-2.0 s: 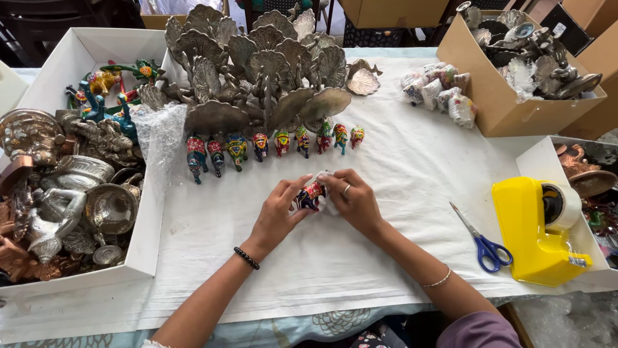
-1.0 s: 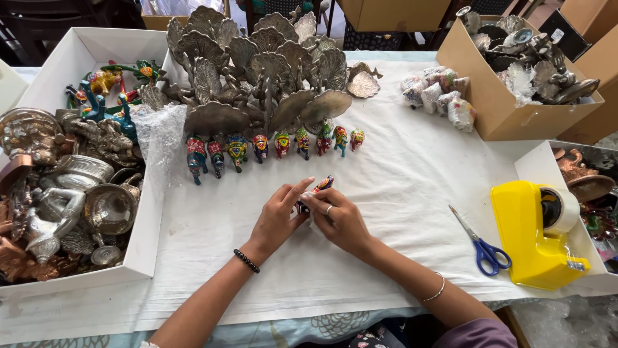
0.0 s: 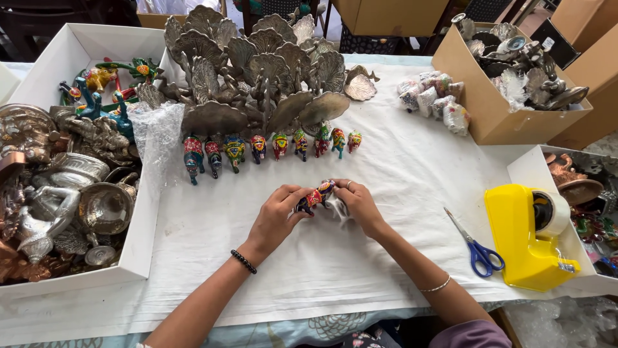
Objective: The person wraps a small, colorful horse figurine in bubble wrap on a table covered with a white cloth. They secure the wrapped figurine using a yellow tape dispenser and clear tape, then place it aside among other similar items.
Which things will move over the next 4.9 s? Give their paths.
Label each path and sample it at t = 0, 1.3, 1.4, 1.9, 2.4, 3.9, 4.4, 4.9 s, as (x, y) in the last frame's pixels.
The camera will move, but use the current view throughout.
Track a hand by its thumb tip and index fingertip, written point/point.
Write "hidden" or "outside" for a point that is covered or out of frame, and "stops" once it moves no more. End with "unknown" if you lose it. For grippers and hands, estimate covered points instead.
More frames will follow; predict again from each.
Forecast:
dark blue painted horse figurine: (314, 198) (373, 139) (380, 134) (305, 197) (310, 198) (316, 210) (312, 209) hidden
small off-white wiping cloth: (336, 205) (383, 167) (383, 164) (327, 201) (326, 202) (435, 192) stops
crumpled bubble wrap piece: hidden hidden hidden hidden hidden hidden (595, 282) (318, 206)
left hand: (307, 217)/(312, 189) (315, 218)/(319, 211) (312, 216)/(316, 197) (307, 200)/(311, 187) (308, 203)/(311, 186) (311, 209)/(311, 200) (315, 212)/(312, 193) (301, 202)/(311, 200)
right hand: (337, 188)/(326, 185) (388, 141)/(391, 146) (401, 137)/(398, 142) (324, 189)/(315, 183) (315, 207)/(327, 206) (517, 303)/(527, 305) (531, 287)/(528, 282) (337, 171)/(332, 171)

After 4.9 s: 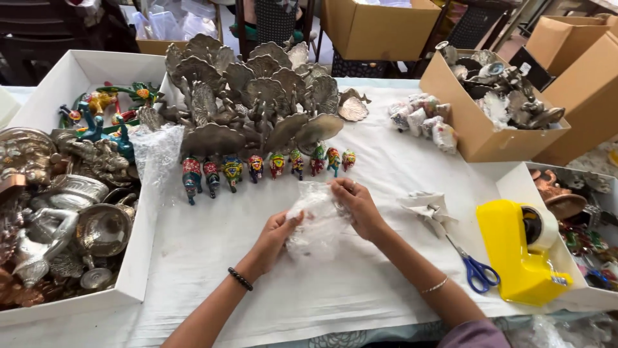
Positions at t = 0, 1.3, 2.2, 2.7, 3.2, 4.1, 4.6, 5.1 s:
clear bubble wrap sheet: (157, 155) (157, 155) (170, 121) (292, 197) (284, 206) (306, 218) (301, 204) (273, 206)
left hand: (300, 216)/(310, 215) (299, 212)/(297, 199) (215, 171)/(198, 156) (296, 229)/(316, 218) (299, 246)/(318, 229) (288, 206)/(282, 201) (291, 211)/(298, 200) (299, 235)/(292, 211)
right hand: (335, 186)/(331, 186) (327, 238)/(325, 202) unknown

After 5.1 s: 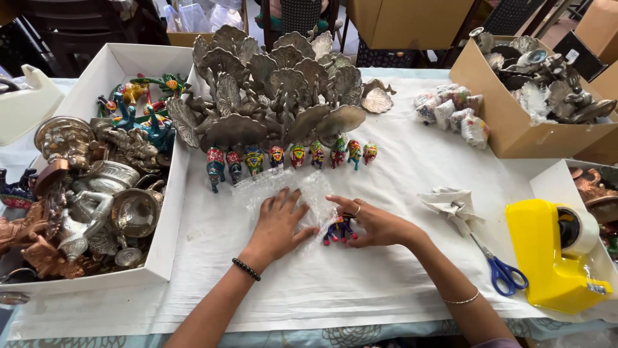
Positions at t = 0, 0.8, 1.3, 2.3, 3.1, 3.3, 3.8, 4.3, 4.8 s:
dark blue painted horse figurine: (340, 227) (350, 261) (344, 272) (327, 234) (325, 232) (325, 232) (324, 231) (324, 232) (284, 208)
teal horse figurine with red saddle: (215, 167) (215, 167) (215, 167) (215, 167) (215, 167) (215, 167) (215, 167) (213, 163) (197, 158)
clear bubble wrap sheet: (287, 201) (340, 261) (345, 271) (337, 261) (330, 256) stops
left hand: (313, 230)/(306, 206) (327, 239)/(339, 226) (329, 223)/(326, 195) (312, 215)/(314, 203) (304, 207)/(272, 176) (304, 210)/(275, 177) (292, 200)/(292, 193) (226, 169)/(205, 150) (195, 161)/(189, 146)
right hand: (353, 252)/(330, 194) (373, 274)/(337, 254) (367, 282)/(333, 268) (343, 258)/(319, 231) (343, 207)/(348, 173) (343, 218)/(337, 200) (341, 232)/(329, 214) (342, 230)/(332, 216) (303, 209)/(298, 189)

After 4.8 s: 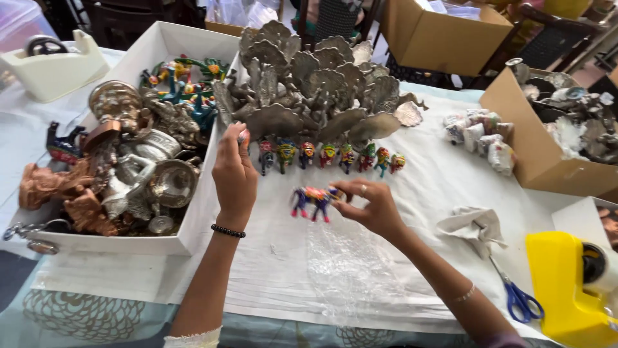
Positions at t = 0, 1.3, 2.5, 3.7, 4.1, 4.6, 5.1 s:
dark blue painted horse figurine: (315, 200) (242, 152) stops
teal horse figurine with red saddle: (241, 138) (250, 127) (333, 219) (407, 179) (402, 188) (393, 198) (379, 200)
clear bubble wrap sheet: (346, 263) (294, 270) (338, 253) (339, 244) (342, 250) (339, 257) (339, 260)
left hand: (242, 140)/(238, 125) (215, 142)/(223, 139) (306, 197)/(317, 196) (318, 208)/(317, 187) (331, 211)/(331, 191) (340, 237)/(345, 212) (346, 229)/(350, 207)
right hand: (335, 204)/(332, 183) (288, 236)/(292, 196) (346, 227)/(343, 206) (402, 187)/(401, 174) (416, 185)/(408, 165) (404, 199)/(409, 165) (387, 208)/(393, 168)

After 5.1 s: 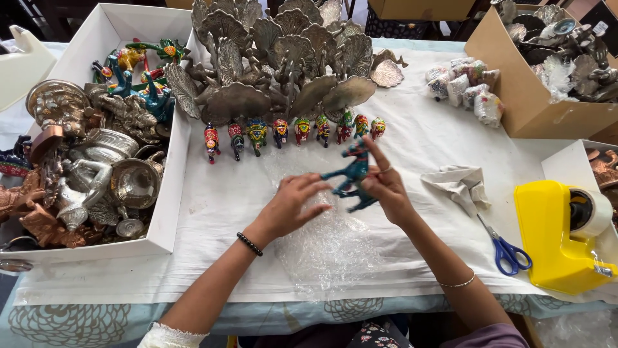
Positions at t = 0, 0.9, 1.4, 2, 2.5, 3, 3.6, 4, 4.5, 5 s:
teal horse figurine with red saddle: (355, 177) (331, 179) (322, 179) (321, 178) (322, 180) (328, 179) (326, 180) (327, 182) (329, 188) (332, 192)
left hand: (327, 210)/(330, 186) (313, 186)/(326, 182) (314, 188)/(323, 186) (316, 189)/(323, 188) (319, 192)/(323, 189) (316, 190)/(323, 186) (317, 190)/(322, 189) (318, 192)/(323, 184) (320, 199)/(325, 181) (319, 201)/(325, 188)
right hand: (365, 184)/(369, 141) (336, 192)/(342, 176) (332, 188)/(332, 175) (334, 186)/(332, 176) (338, 183)/(338, 179) (329, 191)/(336, 174) (336, 179)/(333, 179) (344, 176)/(333, 175) (351, 171)/(339, 175) (356, 170)/(349, 176)

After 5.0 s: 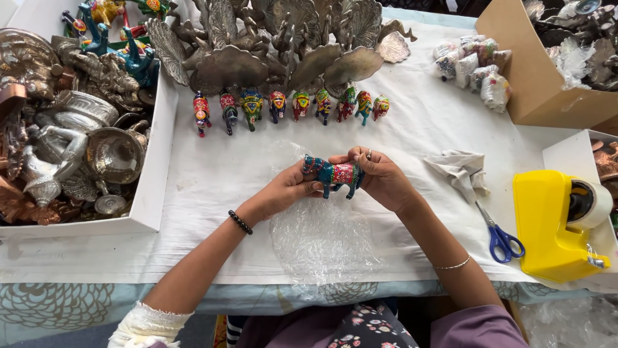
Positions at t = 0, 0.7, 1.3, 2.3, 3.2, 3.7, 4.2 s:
teal horse figurine with red saddle: (333, 175) (335, 184) (335, 184) (338, 184) (331, 175) (326, 199) (328, 193)
left hand: (319, 183)/(326, 169) (320, 191)/(323, 185) (321, 191)/(322, 187) (322, 190)/(325, 186) (317, 184)/(326, 176) (311, 198)/(315, 192) (314, 196)/(317, 191)

